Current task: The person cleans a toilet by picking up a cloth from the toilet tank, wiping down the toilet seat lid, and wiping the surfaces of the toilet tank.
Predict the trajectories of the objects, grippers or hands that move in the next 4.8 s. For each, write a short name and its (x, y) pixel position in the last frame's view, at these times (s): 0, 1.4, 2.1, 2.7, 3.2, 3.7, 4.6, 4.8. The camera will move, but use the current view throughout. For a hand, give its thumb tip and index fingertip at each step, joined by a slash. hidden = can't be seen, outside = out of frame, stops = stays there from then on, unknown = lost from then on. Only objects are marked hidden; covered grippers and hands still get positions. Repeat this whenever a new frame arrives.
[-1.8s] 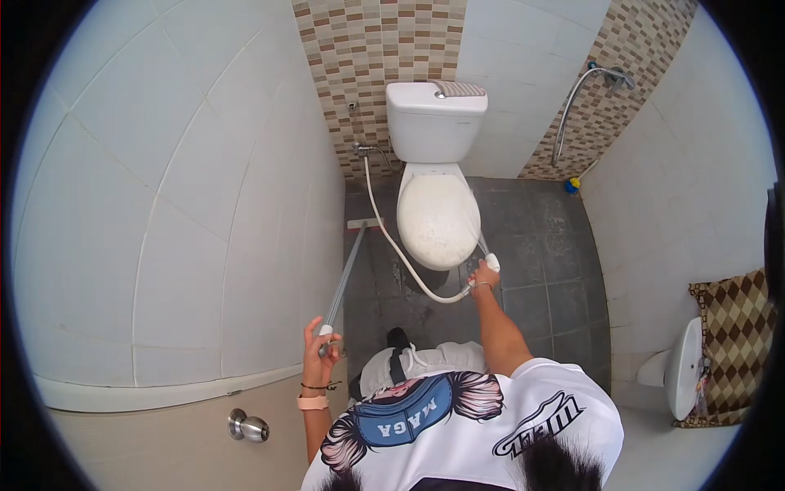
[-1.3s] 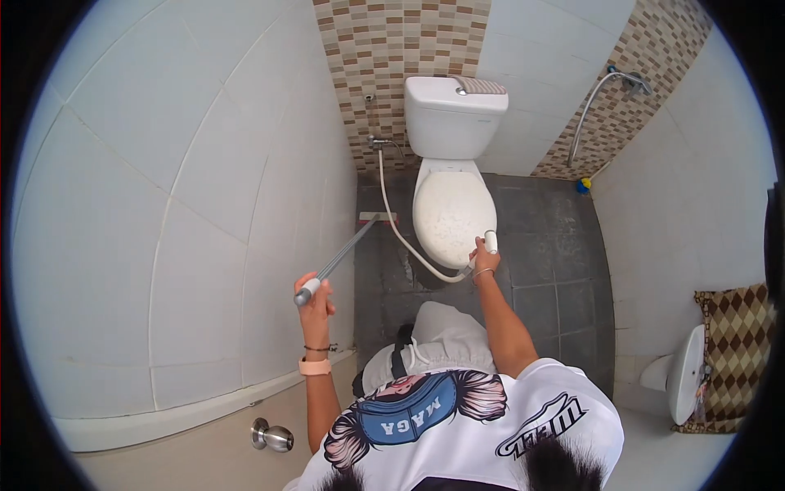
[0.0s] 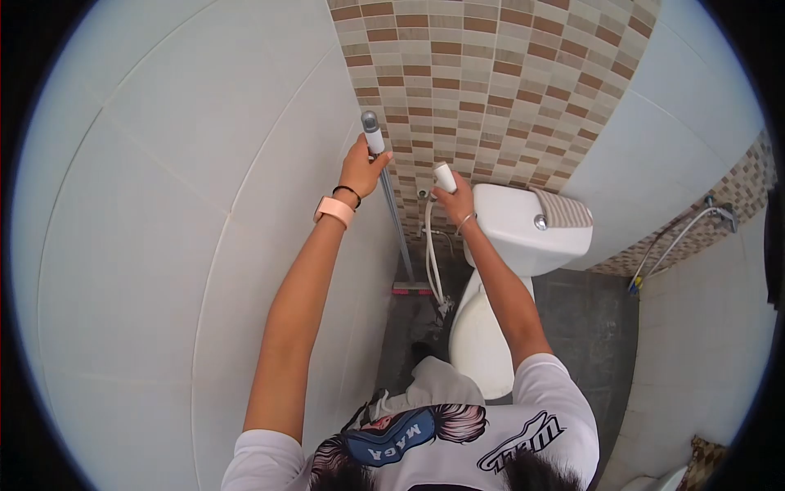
long-handled floor brush with pink bristles: (391, 206) (394, 185) (392, 193) stops
white bidet sprayer with hose: (445, 179) (419, 177) stops
left hand: (390, 153)/(378, 146) (390, 127)/(379, 118) (373, 172)/(361, 150) (390, 313)/(387, 303) (399, 383)/(398, 377) (413, 430)/(412, 424) (522, 334)/(522, 328) (549, 285)/(551, 277)
right hand: (430, 189)/(439, 176) (418, 190)/(423, 173) (438, 246)/(443, 237) (461, 284)/(458, 284) (462, 360)/(453, 364) (509, 443)/(522, 431) (527, 400)/(531, 385) (516, 395)/(516, 380)

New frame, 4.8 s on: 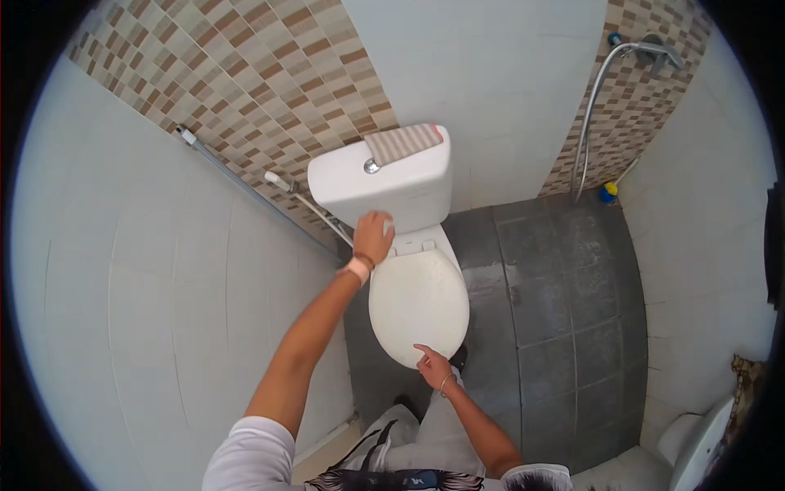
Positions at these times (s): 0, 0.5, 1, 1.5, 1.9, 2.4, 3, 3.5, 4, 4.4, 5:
striped cloth with pink trim: (402, 144) (401, 141) (406, 272) (387, 415) (393, 368) (412, 328) (412, 295) (427, 263) (445, 290) (441, 330) (407, 284)
left hand: (391, 230)/(389, 220) (389, 165)/(390, 157) (383, 270)/(383, 269) (375, 429)/(380, 420) (369, 378)/(376, 370) (403, 342)/(404, 328) (406, 307)/(405, 290) (420, 269)/(421, 253) (442, 300)/(446, 285) (434, 340)/(438, 326) (396, 298)/(397, 282)
right hand: (418, 364)/(415, 346) (493, 375)/(493, 365) (454, 386)/(455, 376) (396, 411)/(408, 390) (417, 381)/(419, 371) (419, 345)/(417, 334) (410, 300)/(406, 284) (424, 263)/(424, 248) (447, 296)/(453, 281) (438, 336)/(447, 322) (400, 290)/(399, 274)

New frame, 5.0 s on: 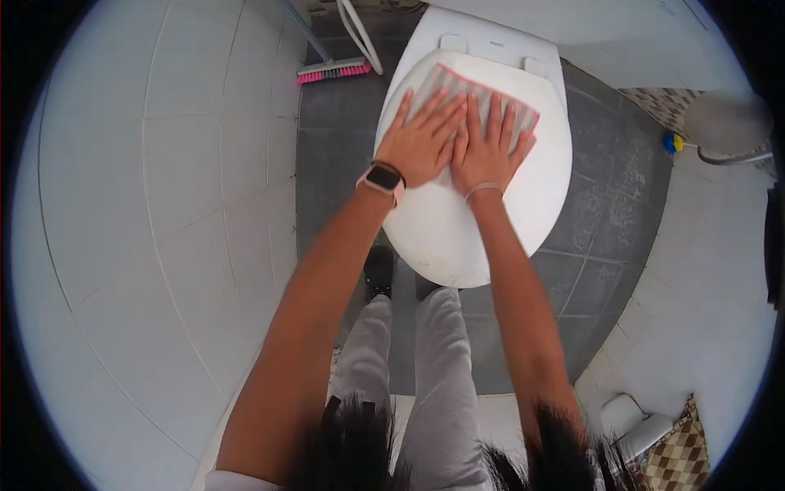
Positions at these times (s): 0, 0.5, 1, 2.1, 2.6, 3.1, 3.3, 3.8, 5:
striped cloth with pink trim: (476, 120) (439, 114) (414, 221) (503, 132) (539, 209) (486, 228) (522, 139) (410, 101) (524, 179)
left hand: (450, 142)/(463, 108) (412, 132)/(407, 95) (397, 246)/(383, 215) (435, 189)/(435, 161) (436, 191)/(435, 164) (433, 191)/(436, 162) (433, 191)/(435, 164) (431, 194)/(432, 170) (433, 191)/(436, 163)
right hand: (462, 129)/(470, 95) (418, 113)/(412, 83) (394, 236)/(386, 208) (476, 108)/(493, 77) (557, 191)/(574, 182) (460, 211)/(480, 182) (499, 114)/(519, 89) (367, 108)/(359, 82) (517, 173)/(543, 145)

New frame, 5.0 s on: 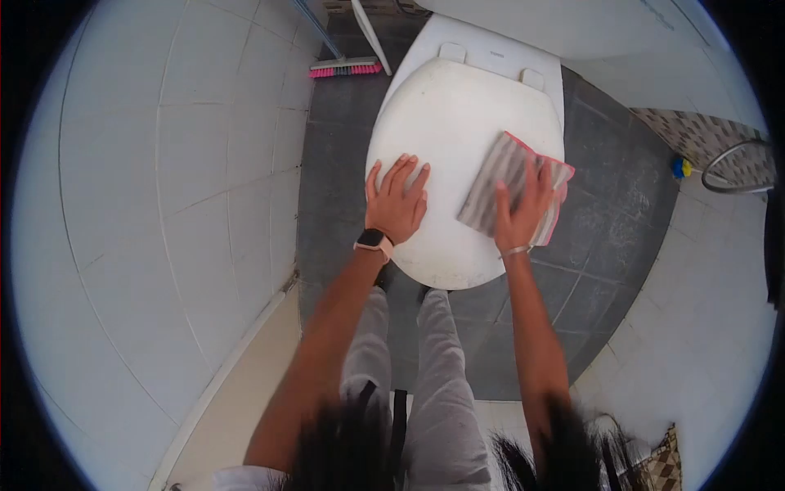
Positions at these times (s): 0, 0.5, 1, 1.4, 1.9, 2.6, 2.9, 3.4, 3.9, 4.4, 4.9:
striped cloth with pink trim: (515, 189) (516, 189) (516, 189) (514, 174) (442, 131) (528, 205) (465, 189) (409, 188) (458, 275) (536, 205) (473, 252)
left hand: (422, 193)/(427, 167) (360, 401)/(350, 391) (393, 313)/(404, 304) (409, 187)/(409, 167) (385, 196)/(382, 166) (394, 178)/(396, 155) (388, 182)/(390, 155) (326, 202)/(338, 162) (404, 204)/(407, 174) (448, 211)/(447, 185) (436, 209)/(437, 180)
right hand: (504, 183)/(532, 158) (480, 402)/(481, 393) (496, 318)/(490, 306) (470, 206)/(477, 169) (396, 156)/(389, 125) (502, 214)/(517, 187) (420, 209)/(436, 166) (365, 223)/(363, 192) (438, 306)/(431, 300) (528, 226)/(531, 205) (438, 275)/(438, 246)

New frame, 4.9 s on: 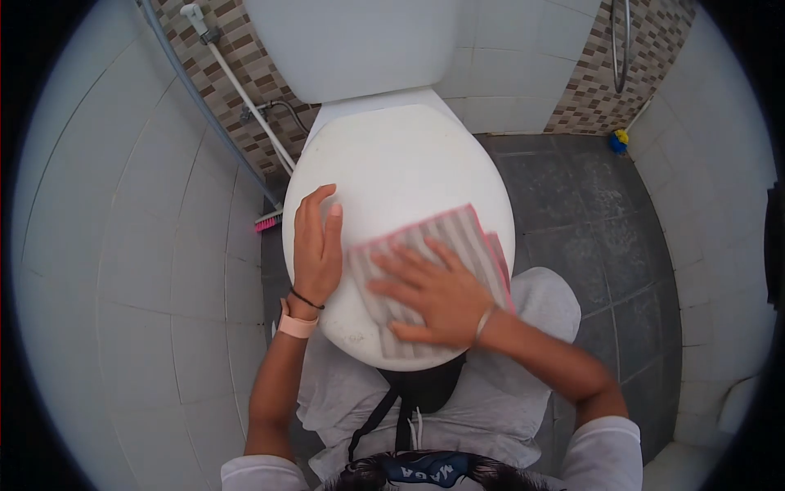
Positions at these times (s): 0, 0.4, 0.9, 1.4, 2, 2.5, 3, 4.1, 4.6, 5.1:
striped cloth with pink trim: (429, 280) (451, 150) (455, 286) (410, 266) (427, 207) (391, 271) (369, 223) (361, 241) (342, 169) (420, 197)
left hand: (336, 207)/(334, 188) (356, 215)/(337, 185) (350, 219)/(339, 183) (338, 219)/(327, 187) (328, 221)/(318, 190) (325, 223)/(316, 193) (308, 214)/(301, 192) (306, 210)/(296, 191) (308, 211)/(299, 192) (311, 211)/(306, 196)
right hand: (395, 328)/(375, 283) (430, 145)/(440, 118) (402, 308)/(412, 256) (301, 355)/(272, 320) (390, 239)/(395, 186) (354, 311)/(353, 246) (330, 252)/(314, 209) (339, 233)/(336, 193) (328, 182)/(321, 152) (412, 192)/(401, 160)

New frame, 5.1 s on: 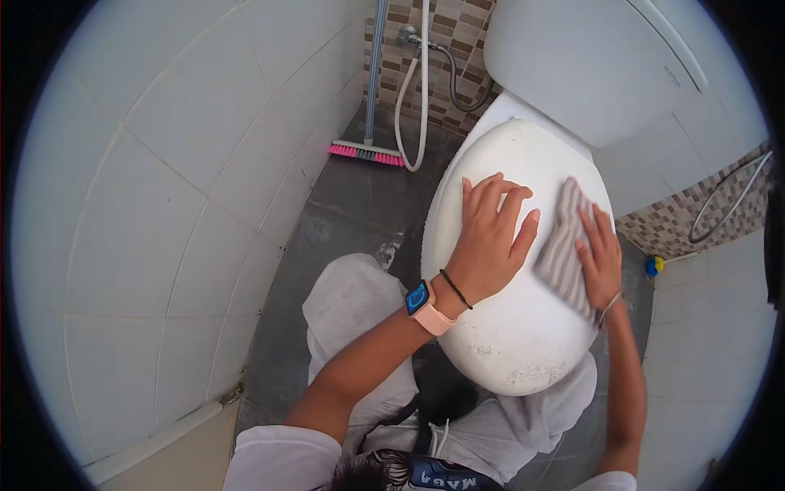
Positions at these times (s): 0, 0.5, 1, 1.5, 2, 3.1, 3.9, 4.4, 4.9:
striped cloth with pink trim: (572, 248) (524, 165) (513, 153) (484, 243) (523, 362) (591, 204) (574, 354) (597, 305) (546, 359)
left hand: (534, 218)/(528, 196) (524, 203)/(521, 179) (388, 211)/(395, 186) (400, 183)/(402, 165) (506, 183)/(511, 178) (515, 203)/(513, 192) (526, 209)/(518, 188) (528, 218)/(519, 194) (528, 211)/(518, 190)
right hand: (578, 245)/(581, 211) (486, 158)/(500, 123) (481, 131)/(495, 119) (434, 267)/(432, 240) (513, 392)/(501, 381) (576, 179)/(579, 155) (582, 355)/(599, 334) (607, 294)/(614, 274) (530, 364)/(552, 339)

